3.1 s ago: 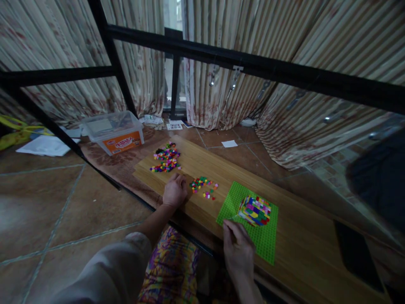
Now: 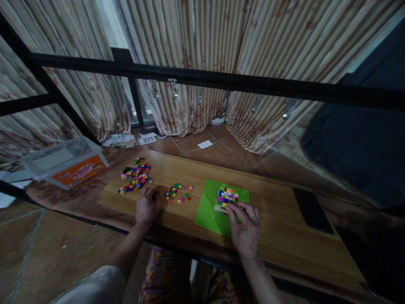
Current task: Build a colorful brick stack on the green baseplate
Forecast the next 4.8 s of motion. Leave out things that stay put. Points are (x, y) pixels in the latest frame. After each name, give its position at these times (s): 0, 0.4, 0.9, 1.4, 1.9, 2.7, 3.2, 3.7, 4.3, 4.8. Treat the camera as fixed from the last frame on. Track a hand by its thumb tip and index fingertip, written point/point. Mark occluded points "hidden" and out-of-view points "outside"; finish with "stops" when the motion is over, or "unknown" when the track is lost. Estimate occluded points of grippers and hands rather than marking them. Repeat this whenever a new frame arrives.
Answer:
small pale brick: hidden hidden hidden hidden hidden hidden hidden hidden (146, 178) (161, 207)
right hand: (230, 210)/(228, 206) (231, 212)/(232, 208) (231, 212)/(229, 209) (233, 213)/(234, 206) (200, 232)/(195, 230) (173, 203)/(170, 203) (164, 190)/(161, 189) (147, 176)/(143, 177) (147, 178)/(144, 180) (165, 209)/(158, 208)

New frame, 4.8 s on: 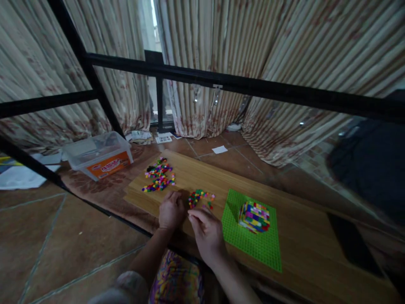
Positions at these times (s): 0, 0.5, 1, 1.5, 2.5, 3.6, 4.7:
small pale brick: (189, 213) (268, 231) (263, 225) (262, 225) hidden hidden hidden
small red-orange brick: hidden hidden hidden hidden (213, 208) hidden (211, 201)
right hand: (193, 216)/(185, 214) (275, 236)/(267, 231) (267, 228)/(263, 225) (267, 230)/(261, 228) (228, 251)/(223, 250) (209, 212)/(206, 207) (214, 202)/(209, 202)

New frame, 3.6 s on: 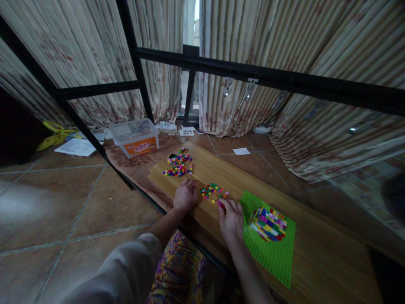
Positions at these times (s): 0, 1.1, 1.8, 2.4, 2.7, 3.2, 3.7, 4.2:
small red-orange brick: hidden (224, 196) (252, 236) (286, 243) (286, 239) (282, 234) stops
right hand: (221, 206)/(218, 200) (227, 197)/(222, 197) (257, 238)/(251, 236) (292, 249)/(290, 242) (287, 244)/(287, 240) (283, 239)/(279, 235) (285, 242)/(281, 237) (283, 244)/(279, 235)

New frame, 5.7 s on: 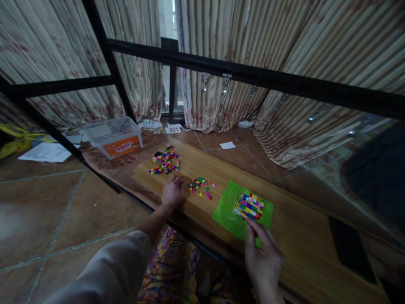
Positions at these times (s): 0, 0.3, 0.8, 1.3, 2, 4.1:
small orange brick: hidden hidden hidden (207, 186) (259, 216) hidden
left hand: (182, 182)/(184, 184) (182, 183)/(185, 184) (182, 183)/(185, 185) (182, 183)/(185, 185) (181, 182)/(184, 182) (201, 180)/(201, 181)
right hand: (249, 229)/(246, 221) (216, 209)/(212, 206) (213, 187)/(210, 185) (209, 184)/(206, 185) (262, 220)/(260, 218) (307, 277)/(298, 268)

